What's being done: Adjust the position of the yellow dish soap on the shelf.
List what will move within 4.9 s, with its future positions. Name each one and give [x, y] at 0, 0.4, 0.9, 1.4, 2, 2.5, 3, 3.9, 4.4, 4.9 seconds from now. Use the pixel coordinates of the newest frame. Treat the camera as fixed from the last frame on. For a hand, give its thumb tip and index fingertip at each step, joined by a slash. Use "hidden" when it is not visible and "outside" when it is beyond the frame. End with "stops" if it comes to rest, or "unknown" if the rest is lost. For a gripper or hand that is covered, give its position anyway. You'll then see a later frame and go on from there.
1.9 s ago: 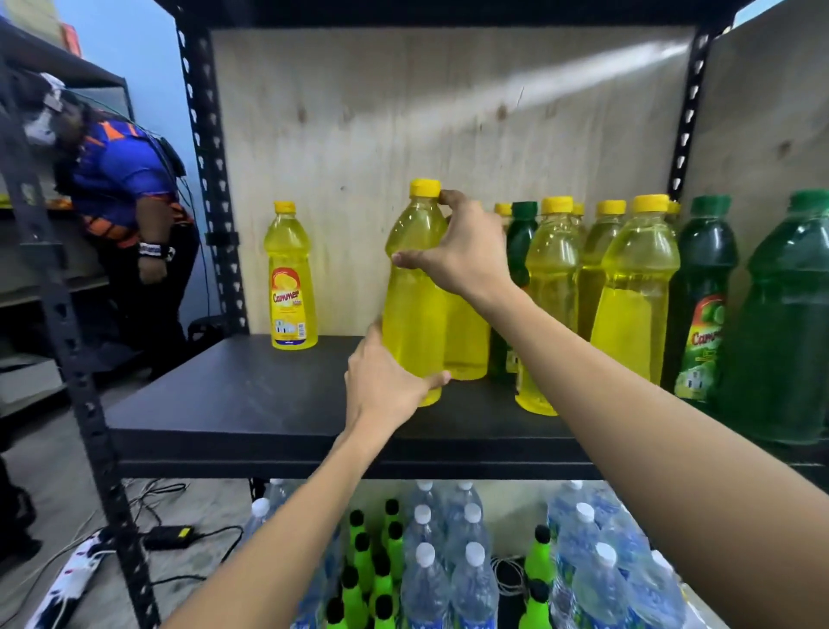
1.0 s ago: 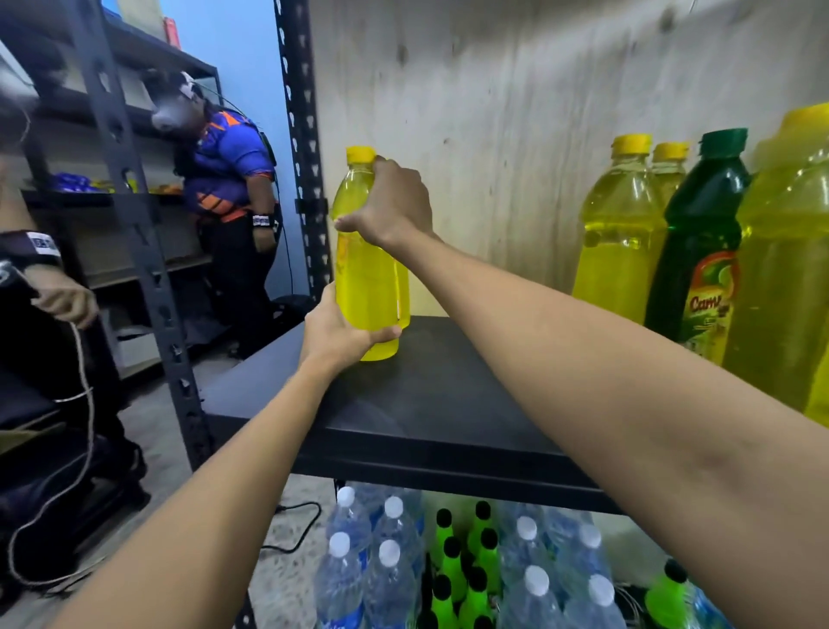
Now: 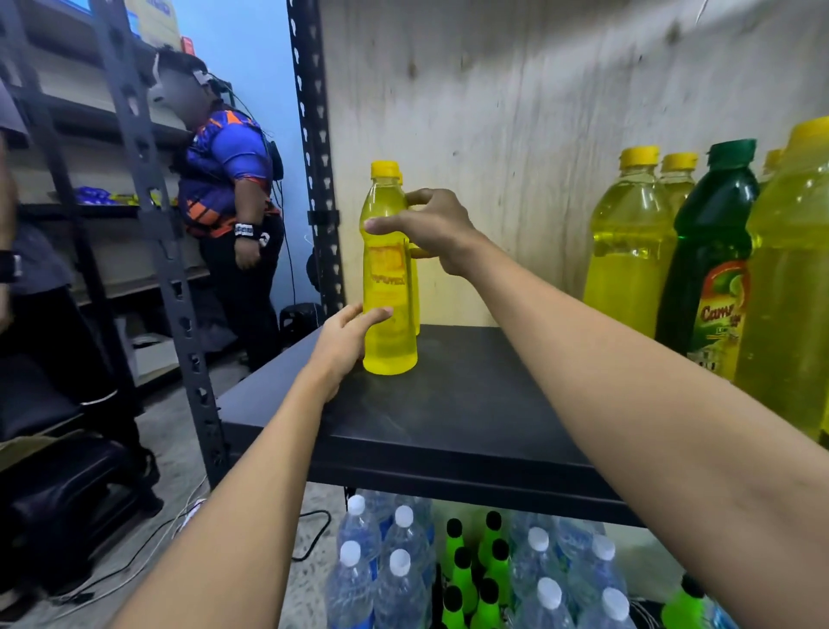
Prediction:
yellow dish soap bottle: [387, 272] [383, 271] [378, 271] [367, 269] [380, 274] stops
yellow dish soap bottle: [628, 257] [628, 257] [628, 257] [628, 257] [628, 257] [629, 277] [610, 277] [347, 288] [347, 288] [333, 289]
left hand: [392, 310]/[388, 305] [401, 313]/[369, 299] [405, 327]/[355, 301] [400, 339]/[349, 306] [402, 319]/[322, 265] [646, 355]/[568, 310] [635, 357]/[570, 316] [382, 378]/[330, 339] [361, 413]/[350, 344] [348, 419]/[336, 346]
right hand: [360, 223]/[394, 206] [362, 228]/[392, 206] [363, 240]/[398, 213] [369, 246]/[386, 226] [415, 264]/[426, 227] [619, 215]/[659, 134] [578, 224]/[642, 155] [292, 236]/[356, 141] [313, 236]/[361, 146] [313, 239]/[341, 175]

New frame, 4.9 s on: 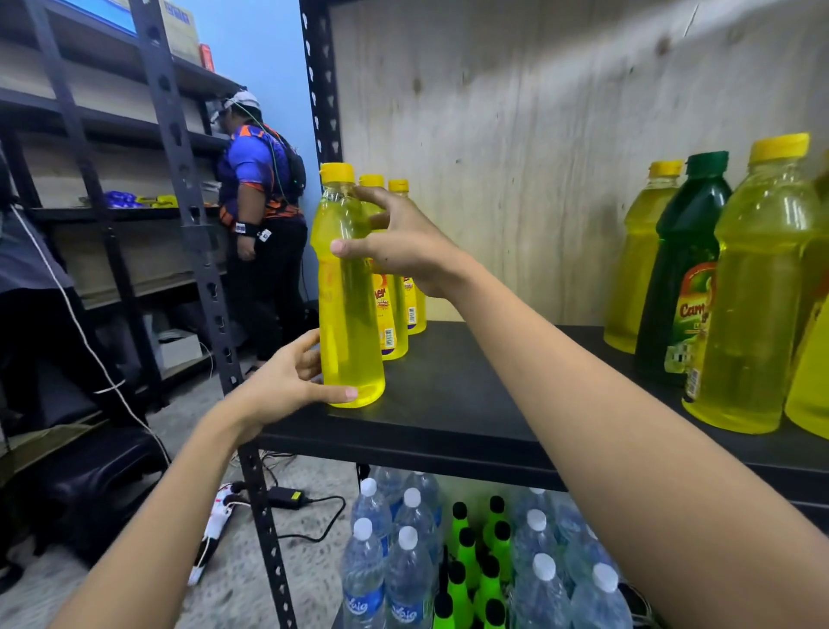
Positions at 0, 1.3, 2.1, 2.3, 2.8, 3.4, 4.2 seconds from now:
yellow dish soap bottle: [754, 288] [754, 288] [752, 301] [742, 299] [547, 264] [521, 263] [522, 263]
left hand: [359, 402]/[348, 340] [390, 389]/[309, 332] [810, 394]/[698, 333] [790, 390]/[708, 335] [567, 333]/[529, 299] [543, 319]/[500, 289] [534, 334]/[501, 298]
right hand: [329, 248]/[352, 190] [420, 317]/[418, 280] [720, 235]/[819, 136] [713, 232]/[803, 134] [519, 223]/[568, 158] [497, 229]/[532, 178] [505, 257]/[540, 211]

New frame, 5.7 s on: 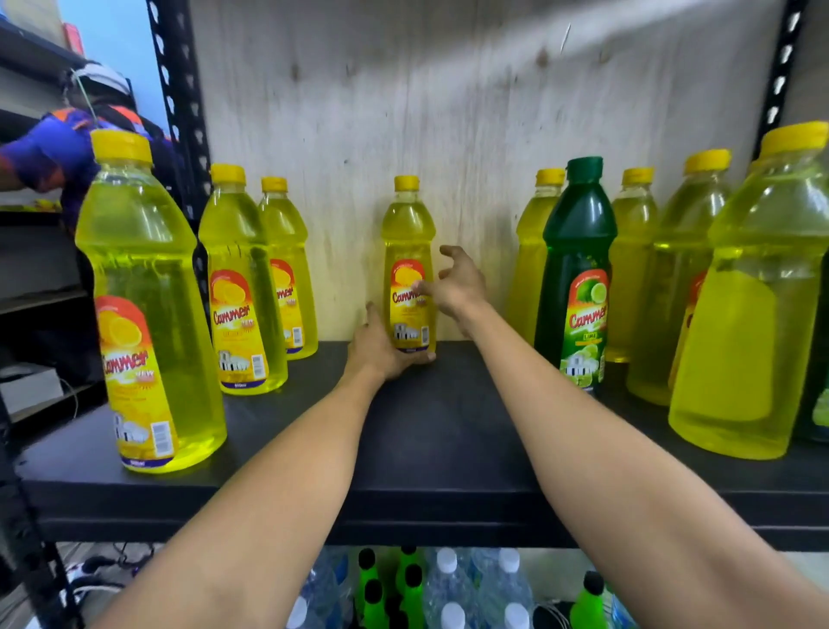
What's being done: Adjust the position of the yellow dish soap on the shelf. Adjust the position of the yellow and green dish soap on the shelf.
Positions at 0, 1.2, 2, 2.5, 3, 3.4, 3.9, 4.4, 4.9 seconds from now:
yellow dish soap bottle: [409, 270] [461, 241] stops
yellow dish soap bottle: [756, 298] [731, 311] [421, 290] [412, 287] [410, 285] [409, 281] [413, 283] [406, 281] [406, 280]
left hand: [436, 354]/[378, 307] [780, 422]/[690, 364] [438, 373]/[407, 340] [426, 368]/[396, 331] [429, 374]/[378, 332] [425, 394]/[380, 338] [422, 380]/[386, 338] [431, 384]/[379, 341] [427, 390]/[377, 352]
right hand: [411, 282]/[438, 248] [718, 242]/[825, 160] [393, 243]/[453, 188] [381, 249]/[435, 197] [393, 248]/[436, 204] [391, 300]/[421, 264] [395, 304]/[416, 275] [389, 308]/[411, 280] [395, 325]/[424, 278]

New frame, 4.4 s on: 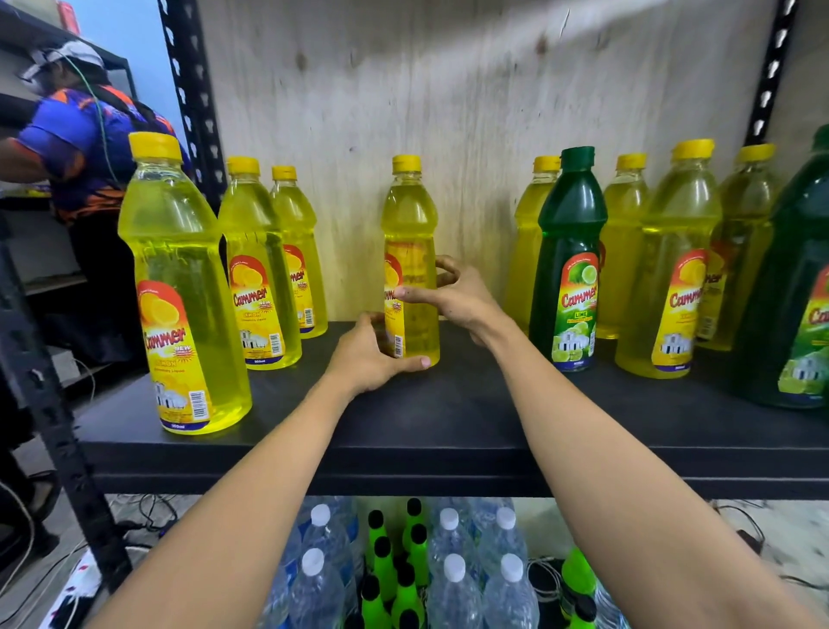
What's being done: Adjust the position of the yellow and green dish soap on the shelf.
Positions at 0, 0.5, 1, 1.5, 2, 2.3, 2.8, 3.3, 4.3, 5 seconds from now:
yellow dish soap bottle: [411, 265] [410, 264] [409, 264] [452, 252] stops
yellow dish soap bottle: [672, 262] [672, 262] [672, 262] [672, 262] [672, 262] [677, 268] [672, 261] [459, 284] [403, 290] [404, 292]
left hand: [434, 359]/[386, 320] [431, 364]/[383, 331] [433, 359]/[392, 335] [470, 336]/[420, 277] [700, 345]/[642, 289] [685, 349]/[620, 306] [676, 358]/[626, 309] [465, 391]/[441, 332] [396, 402]/[383, 340] [464, 405]/[453, 368]
right hand: [395, 290]/[415, 263] [401, 305]/[427, 261] [405, 310]/[417, 272] [525, 317]/[545, 268] [675, 231]/[767, 166] [652, 221]/[724, 156] [649, 219]/[732, 132] [413, 231]/[488, 145] [376, 252]/[429, 169] [551, 334]/[574, 292]

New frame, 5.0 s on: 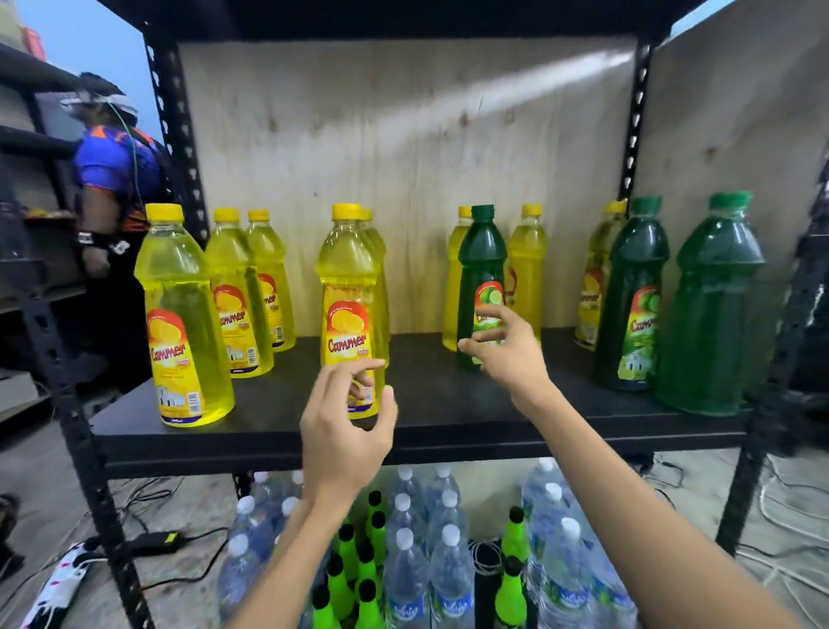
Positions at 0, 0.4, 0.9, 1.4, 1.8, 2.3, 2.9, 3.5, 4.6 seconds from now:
green dish soap bottle: [481, 288] [482, 290] [518, 288] [549, 281] [545, 292] stops
yellow dish soap bottle: [455, 279] [455, 279] [455, 279] [455, 279] [464, 280] [467, 279] [457, 282] [456, 280] [443, 263]
left hand: [389, 391]/[380, 366] [453, 354]/[456, 325] [457, 367]/[453, 332] [457, 370]/[453, 335] [454, 353]/[449, 325] [449, 314]/[445, 302] [448, 306]/[427, 299] [439, 303]/[441, 305] [456, 305]/[436, 283]
right hand: [458, 342]/[476, 311] [453, 329]/[502, 293] [495, 328]/[543, 295] [521, 330]/[570, 289] [459, 308]/[480, 278] [468, 330]/[467, 313] [452, 326]/[466, 295] [448, 329]/[472, 293] [495, 225]/[500, 183]

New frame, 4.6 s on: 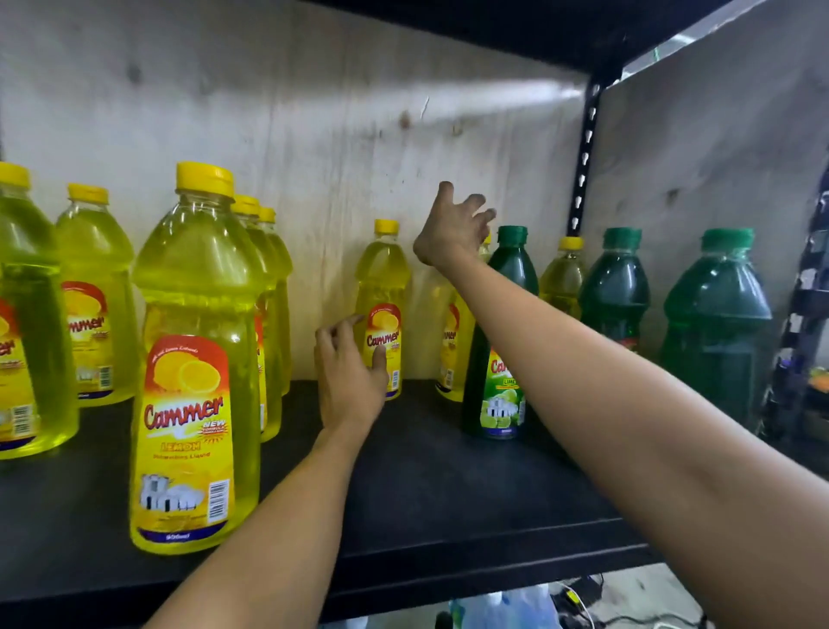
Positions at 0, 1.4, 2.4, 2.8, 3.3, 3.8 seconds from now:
yellow dish soap bottle: [459, 331] [428, 288] [391, 303] [400, 325] stops
left hand: [382, 348]/[358, 317] [418, 355]/[388, 313] [406, 377]/[357, 338] [407, 390]/[355, 350] [410, 396]/[356, 358] [413, 397]/[353, 339]
right hand: [437, 248]/[446, 198] [428, 265]/[418, 230] [398, 266]/[381, 207] [419, 283]/[400, 242] [410, 289]/[384, 243] [429, 291]/[416, 235]

